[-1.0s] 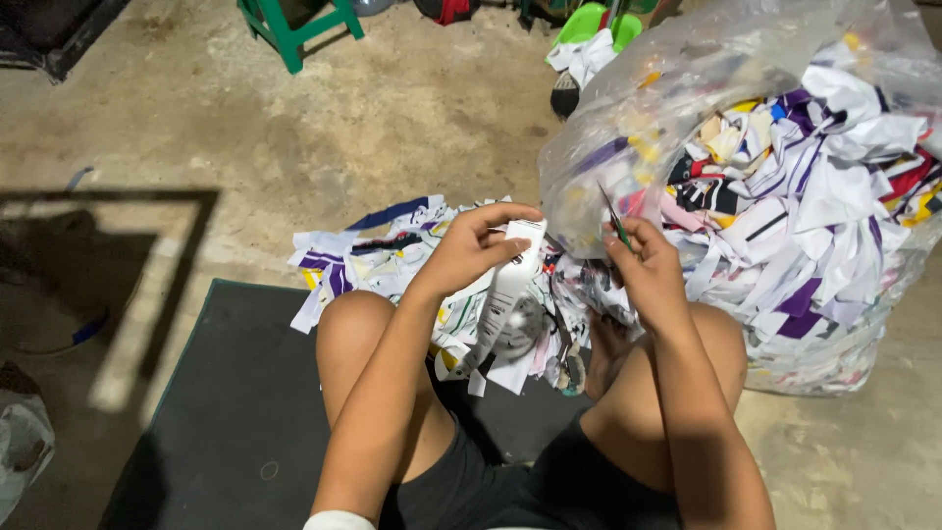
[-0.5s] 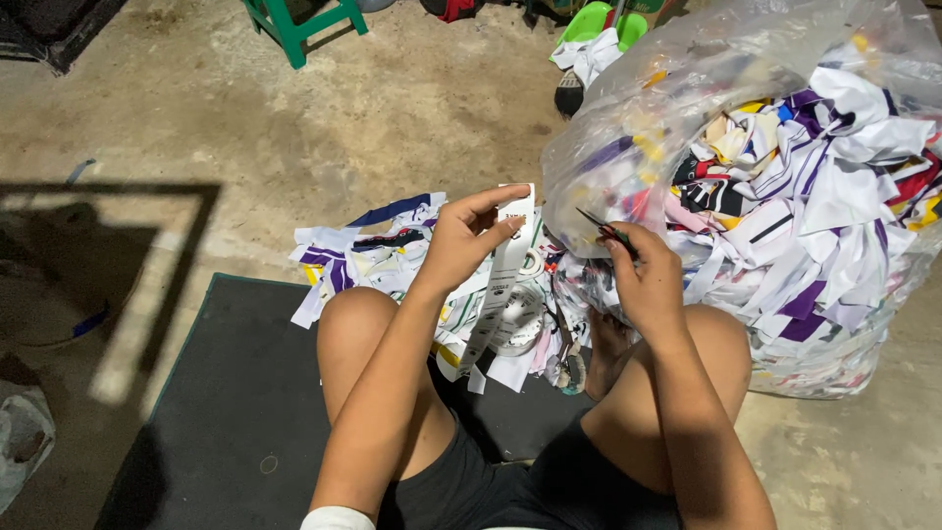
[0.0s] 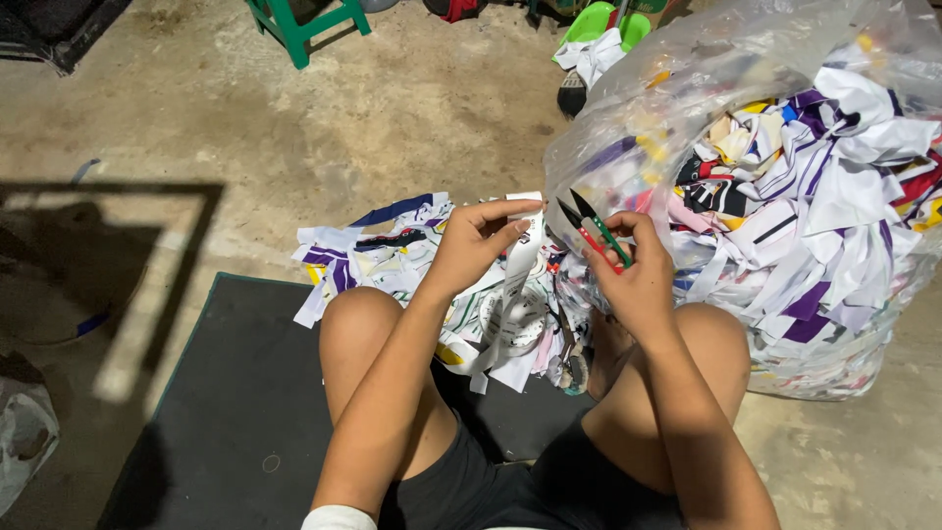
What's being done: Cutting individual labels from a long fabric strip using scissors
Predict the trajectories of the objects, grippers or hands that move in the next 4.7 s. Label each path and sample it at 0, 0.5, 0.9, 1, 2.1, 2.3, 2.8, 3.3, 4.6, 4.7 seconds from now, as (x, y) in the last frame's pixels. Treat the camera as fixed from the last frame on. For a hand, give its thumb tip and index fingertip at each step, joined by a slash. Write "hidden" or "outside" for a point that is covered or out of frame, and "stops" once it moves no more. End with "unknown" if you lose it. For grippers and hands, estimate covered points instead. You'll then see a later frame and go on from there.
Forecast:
white printed label strip: (515, 274) (519, 280) (525, 278) (526, 276) (538, 274) (539, 280) stops
red and green thread snips: (598, 233) (579, 245) (591, 243) (591, 241) (594, 250) (584, 254) (581, 256) stops
left hand: (527, 227)/(541, 205) (550, 244)/(553, 211) (556, 242)/(562, 210) (558, 244)/(562, 209) (557, 264)/(563, 210) (559, 270)/(566, 213) (558, 275)/(563, 212) stops
right hand: (591, 251)/(609, 226) (573, 264)/(578, 232) (593, 271)/(591, 226) (590, 262)/(588, 225) (597, 251)/(604, 252) (585, 249)/(598, 254) (576, 245)/(594, 256) stops

